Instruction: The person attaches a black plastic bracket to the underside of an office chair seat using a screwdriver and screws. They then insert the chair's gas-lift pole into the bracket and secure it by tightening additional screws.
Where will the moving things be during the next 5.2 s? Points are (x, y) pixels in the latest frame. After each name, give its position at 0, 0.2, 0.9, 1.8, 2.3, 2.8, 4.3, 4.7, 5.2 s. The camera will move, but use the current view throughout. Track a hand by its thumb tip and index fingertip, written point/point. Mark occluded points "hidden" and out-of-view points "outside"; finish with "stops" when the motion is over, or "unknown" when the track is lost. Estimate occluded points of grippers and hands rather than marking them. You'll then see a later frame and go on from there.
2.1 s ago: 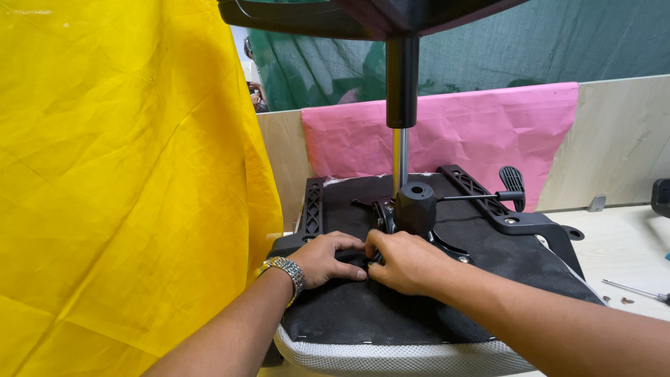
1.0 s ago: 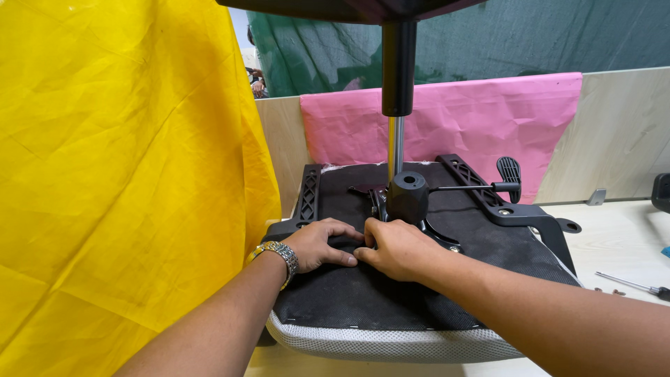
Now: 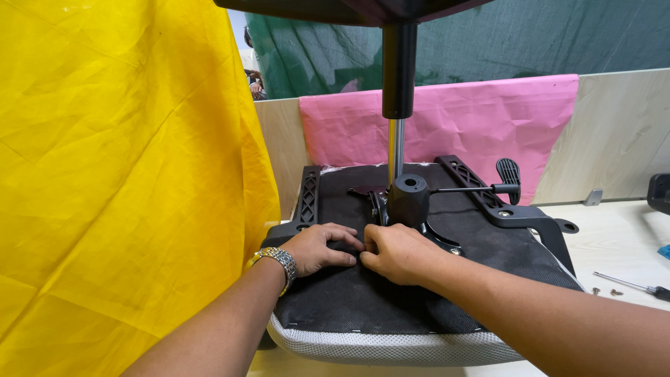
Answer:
left hand: (353, 263)/(359, 250) (344, 260)/(360, 245) (347, 256)/(354, 248) (342, 251)/(347, 245) stops

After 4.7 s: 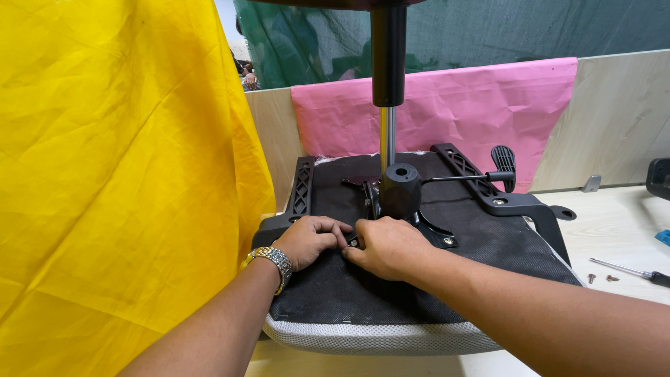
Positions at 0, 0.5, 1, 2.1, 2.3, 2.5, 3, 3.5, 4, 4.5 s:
black-handled screwdriver: hidden hidden hidden hidden (463, 282) (473, 282) (532, 257) (627, 242) (651, 286) (608, 297)
silver screw: (353, 242) (351, 240) (352, 240) (360, 249) (380, 254) (391, 258) (445, 243) (544, 240) (573, 261) hidden
left hand: (338, 242)/(345, 247) (337, 243)/(346, 244) (336, 241)/(345, 233) (356, 246)/(349, 245) (347, 245)/(342, 240) (345, 249)/(340, 242) (430, 240)/(425, 231) (449, 227)/(433, 226) (574, 259)/(570, 241) (580, 247)/(574, 231)
right hand: (350, 253)/(368, 243) (350, 248)/(360, 242) (356, 247)/(354, 235) (364, 240)/(368, 243) (383, 244)/(395, 258) (396, 247)/(406, 259) (448, 229)/(447, 238) (535, 228)/(549, 239) (576, 257)/(577, 263) (569, 277)/(575, 283)

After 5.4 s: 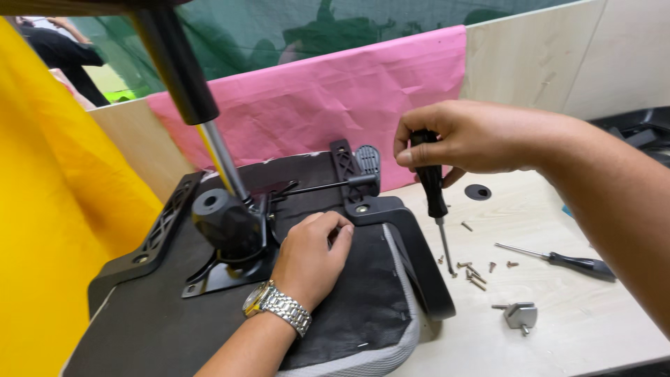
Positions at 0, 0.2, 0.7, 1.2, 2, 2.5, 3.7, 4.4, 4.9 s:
black-handled screwdriver: (433, 195) (362, 206) (245, 202) (249, 203) (248, 206) (239, 212) (247, 204) (243, 202) (243, 194)
silver screw: (292, 260) (292, 260) (292, 260) (296, 266) (294, 263) (282, 270) stops
left hand: (350, 228)/(347, 229) (289, 241)/(289, 242) (283, 273)/(284, 264) (285, 273)/(288, 264) (288, 275)/(286, 269) (270, 254)/(270, 236) (256, 209)/(254, 197) (249, 200)/(255, 201) (241, 207)/(251, 194)
right hand: (392, 160)/(396, 161) (306, 174)/(320, 168) (208, 161)/(224, 155) (218, 169)/(231, 162) (206, 170)/(226, 157) (194, 171)/(205, 128) (221, 168)/(223, 149) (227, 162)/(219, 140) (235, 159)/(229, 130)

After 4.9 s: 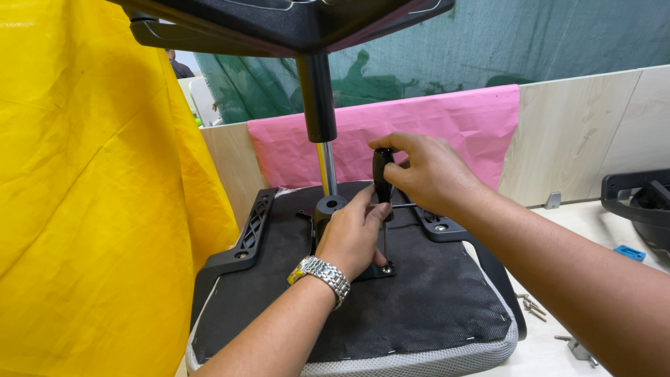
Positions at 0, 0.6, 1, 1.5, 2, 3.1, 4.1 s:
left hand: (388, 207)/(383, 199) (384, 203)/(381, 193) (396, 204)/(376, 203) (382, 186)/(376, 176) (398, 187)/(383, 196) (394, 184)/(379, 184) (395, 182)/(382, 181)
right hand: (386, 167)/(373, 145) (373, 167)/(374, 153) (369, 165)/(379, 151) (368, 160)/(369, 146) (374, 171)/(379, 147) (370, 172)/(380, 148) (369, 175)/(387, 149)

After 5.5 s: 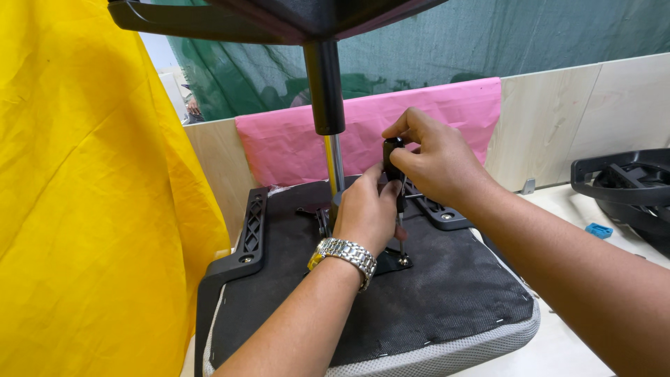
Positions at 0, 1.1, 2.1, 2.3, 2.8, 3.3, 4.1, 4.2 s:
black-handled screwdriver: (398, 193) (404, 198) (411, 182) (410, 182) (403, 185) (404, 193) stops
silver screw: (403, 261) (421, 269) (417, 263) (417, 262) (426, 258) (426, 257) (417, 268) (419, 268)
left hand: (400, 181)/(395, 167) (413, 178)/(399, 178) (414, 177)/(399, 181) (417, 184)/(395, 176) (419, 182)/(402, 182) (402, 179)/(387, 170) (415, 178)/(386, 173) (415, 181)/(389, 166)
right hand: (387, 149)/(389, 134) (395, 162)/(392, 132) (388, 155)/(399, 136) (392, 158)/(395, 129) (386, 155)/(387, 137) (382, 164)/(399, 137) (397, 152)/(395, 138) (399, 152)/(393, 140)

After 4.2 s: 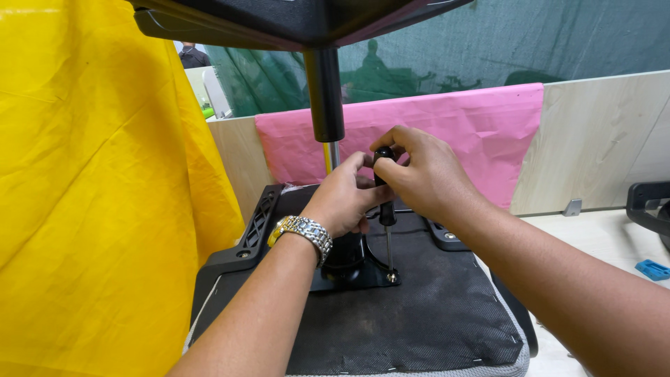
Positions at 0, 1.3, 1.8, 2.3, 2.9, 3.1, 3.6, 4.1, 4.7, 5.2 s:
left hand: (397, 191)/(379, 173) (398, 191)/(386, 189) (399, 195)/(380, 182) (391, 196)/(382, 189) (385, 188)/(376, 190) (379, 188)/(382, 189) (382, 188)/(384, 182) (388, 187)/(387, 185) (383, 185)/(377, 181) (388, 188)/(378, 183)
right hand: (381, 162)/(380, 148) (380, 165)/(391, 146) (371, 169)/(390, 150) (367, 169)/(380, 147) (371, 168)/(375, 143) (356, 174)/(381, 148) (360, 167)/(384, 142) (363, 167)/(384, 148) (365, 171)/(379, 145) (371, 170)/(379, 145)

